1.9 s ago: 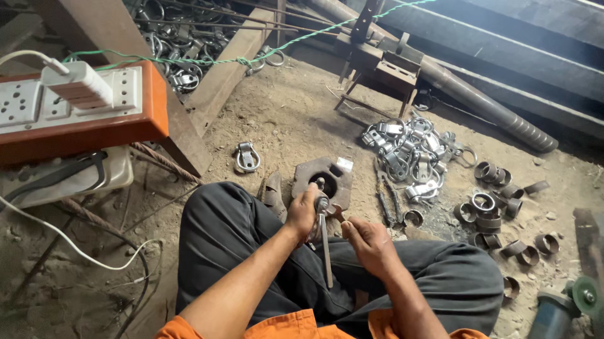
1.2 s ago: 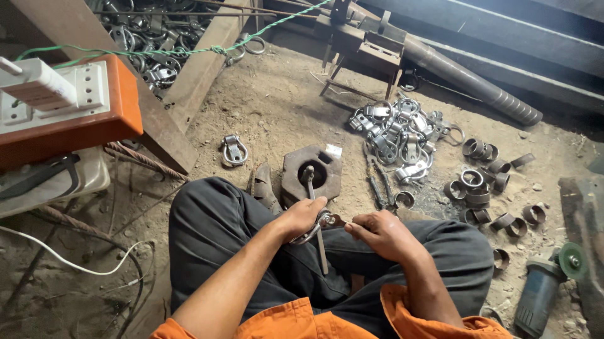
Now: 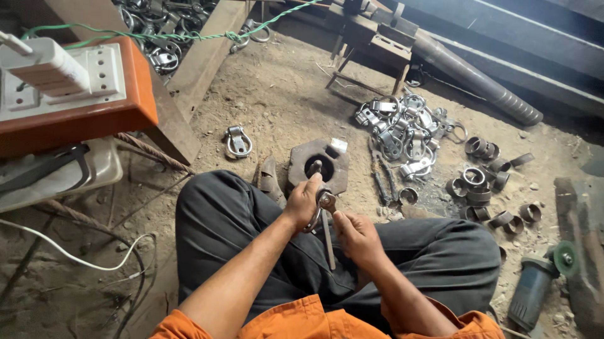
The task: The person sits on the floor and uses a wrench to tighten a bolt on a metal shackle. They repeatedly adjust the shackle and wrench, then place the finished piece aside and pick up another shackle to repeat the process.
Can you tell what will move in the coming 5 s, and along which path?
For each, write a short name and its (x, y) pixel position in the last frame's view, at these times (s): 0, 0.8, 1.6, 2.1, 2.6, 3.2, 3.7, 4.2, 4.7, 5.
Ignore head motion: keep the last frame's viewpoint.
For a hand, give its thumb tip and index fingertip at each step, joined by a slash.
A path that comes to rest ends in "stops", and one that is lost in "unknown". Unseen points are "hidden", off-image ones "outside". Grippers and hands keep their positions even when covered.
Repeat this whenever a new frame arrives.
shiny steel shackle with bolt: (319, 207) (324, 214) (323, 199) (329, 199) (334, 204) (327, 185) (331, 185) (329, 188) (282, 174) (286, 178)
rusty open-end wrench: (332, 210) (347, 205) (334, 206) (358, 211) (353, 201) (338, 196) (357, 197) (347, 201) (310, 199) (320, 195)
left hand: (316, 174)/(324, 194) (330, 179)/(340, 191) (316, 170)/(323, 191) (322, 172)/(325, 189) (332, 174)/(330, 193) (315, 159)/(323, 178) (323, 159)/(322, 175) (318, 159)/(323, 178) (256, 153)/(281, 159) (264, 146)/(298, 157)
right hand: (339, 214)/(341, 234) (353, 207)/(378, 213) (340, 212)/(341, 233) (361, 214)/(379, 228) (360, 202)/(384, 201) (343, 200)/(348, 221) (361, 201)/(356, 222) (341, 208)/(342, 218) (313, 216)/(320, 211) (299, 225)/(310, 217)

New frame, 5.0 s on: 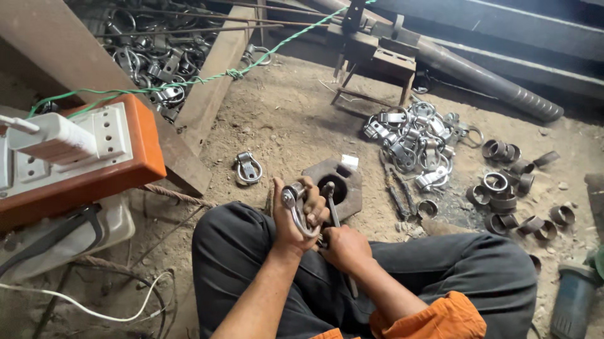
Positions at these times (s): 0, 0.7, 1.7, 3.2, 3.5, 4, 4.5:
shiny steel shackle with bolt: (298, 207) (297, 221) (303, 224) (308, 227) (325, 233) (345, 250) (342, 245)
rusty open-end wrench: (336, 217) (367, 207) (347, 239) (362, 220) (363, 231) (365, 252) (360, 245)
slim steel spanner: (321, 244) (387, 217) (329, 225) (324, 255) hidden hidden hidden
left hand: (274, 176)/(309, 186) (267, 181)/(331, 175) (274, 185)/(330, 175) (300, 194)/(321, 207) (321, 200)/(334, 218) (347, 222)/(353, 237) (339, 216)/(348, 230)
right hand: (316, 249)/(327, 240) (371, 238)/(365, 236) (343, 255)/(347, 244) (363, 235)/(354, 228) (367, 244)/(358, 251) (377, 256)/(380, 260) (367, 248)/(371, 255)

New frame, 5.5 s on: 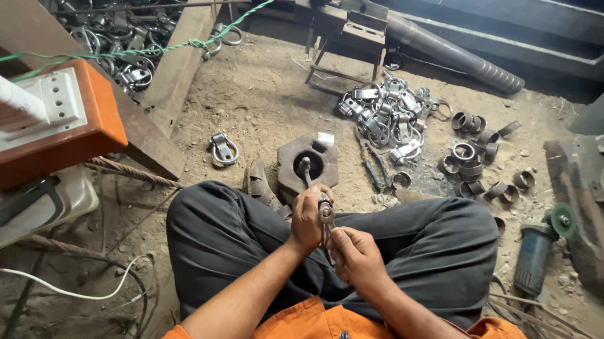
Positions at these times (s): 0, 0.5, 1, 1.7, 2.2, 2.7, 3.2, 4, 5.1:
shiny steel shackle with bolt: (326, 215) (325, 213) (334, 217) (335, 221) (333, 224) (333, 217) (333, 216) (335, 215) (341, 229)
rusty open-end wrench: (330, 226) (349, 218) (347, 210) (350, 223) (359, 231) (347, 213) (348, 215) (355, 210) (357, 224)
left hand: (313, 186)/(329, 201) (316, 185)/(331, 200) (328, 190)/(338, 198) (329, 193)/(341, 202) (330, 195)/(339, 207) (329, 191)/(342, 201) (328, 190)/(338, 196) (330, 189)/(339, 202) (340, 203)/(348, 212)
right hand: (335, 230)/(330, 248) (357, 220)/(375, 230) (354, 205)/(366, 199) (358, 223)/(373, 234) (367, 230)/(385, 237) (353, 211)/(375, 209) (356, 215)/(370, 221) (362, 209)/(383, 209) (363, 223)/(380, 227)

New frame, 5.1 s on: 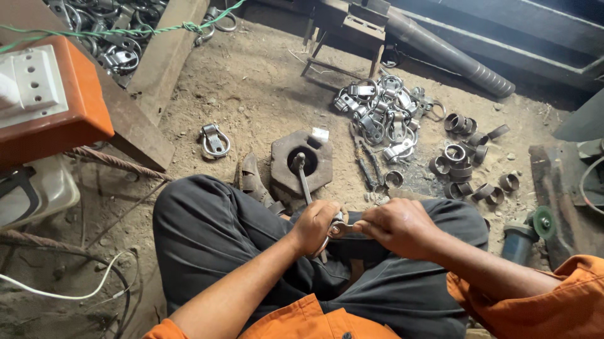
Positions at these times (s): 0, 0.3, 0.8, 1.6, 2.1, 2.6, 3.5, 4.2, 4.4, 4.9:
shiny steel shackle with bolt: (332, 231) (332, 229) (327, 225) (325, 210) (331, 205) (333, 207) (333, 214) (323, 196) (323, 195) (331, 203)
rusty open-end wrench: (350, 228) (348, 228) (341, 231) (341, 221) (346, 200) (345, 202) (349, 214) (333, 205) (330, 206) (350, 199)
left hand: (332, 205)/(340, 214) (330, 205)/(338, 214) (326, 201)/(337, 217) (318, 188)/(330, 186) (326, 188)/(334, 181) (323, 184)/(335, 184) (333, 186)/(345, 203) (316, 170)/(334, 183) (315, 169)/(332, 183) (324, 179)/(339, 185)
right hand: (357, 228)/(373, 231) (356, 227)/(370, 238) (347, 232)/(355, 249) (347, 229)/(361, 244) (362, 203)/(366, 195) (354, 204)/(377, 216) (354, 219)/(382, 228) (340, 213)/(355, 234) (336, 217)/(343, 240) (356, 205)/(380, 218)

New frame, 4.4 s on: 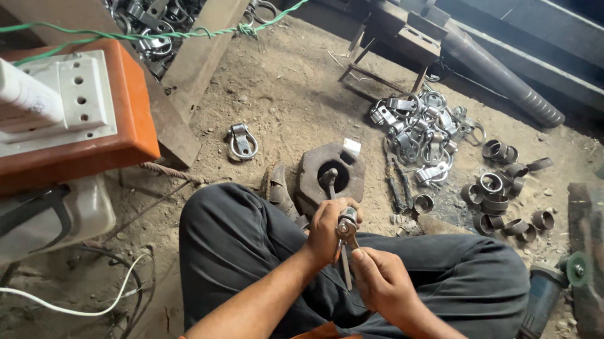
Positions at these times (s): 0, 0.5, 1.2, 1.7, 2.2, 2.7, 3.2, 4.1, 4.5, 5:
shiny steel shackle with bolt: (345, 228) (351, 233) (355, 231) (343, 224) (341, 226) (354, 223) (348, 223) (406, 299) outside (418, 330)
rusty open-end wrench: (352, 241) (378, 242) (371, 233) (355, 235) (372, 240) (372, 223) (366, 232) (407, 265) (424, 276) (398, 303)
slim steel spanner: hidden hidden hidden hidden hidden hidden hidden (319, 245) (332, 276) (331, 288)
left hand: (340, 199)/(356, 216) (347, 207)/(361, 215) (350, 204)/(365, 213) (335, 198)/(353, 210) (335, 198)/(353, 210) (344, 198)/(362, 204) (341, 197)/(359, 204) (405, 271)/(405, 264) (435, 319)/(431, 301) (418, 304)/(415, 296)
right hand: (358, 254)/(364, 280) (385, 251)/(408, 265) (382, 238)/(414, 252) (364, 243)/(378, 268) (380, 248)/(405, 265) (385, 224)/(420, 238) (376, 235)/(400, 258) (386, 299)/(386, 292) (390, 316)/(395, 300) (399, 323)/(396, 312)

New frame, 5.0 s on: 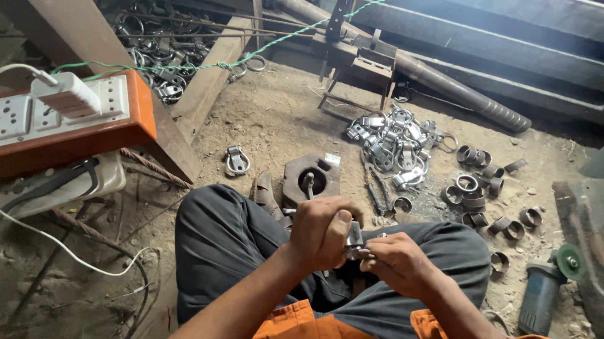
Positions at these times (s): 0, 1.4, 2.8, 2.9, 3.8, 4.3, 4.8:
shiny steel shackle with bolt: (354, 240) (324, 219) (334, 230) (332, 227) (343, 229) (340, 232) (328, 222)
rusty open-end wrench: (363, 252) (336, 224) (345, 230) (342, 231) (352, 220) (351, 228) (334, 229)
left hand: (348, 215)/(355, 221) (319, 193)/(334, 207) (331, 206)/(341, 217) (330, 204)/(341, 216) (345, 214)/(350, 210) (339, 208)/(352, 218) (329, 199)/(339, 211)
right hand: (363, 267)/(363, 261) (343, 232)/(357, 254) (353, 234)/(372, 252) (347, 236)/(360, 258) (356, 221)/(384, 225) (358, 229)/(386, 244) (342, 240)/(347, 261)

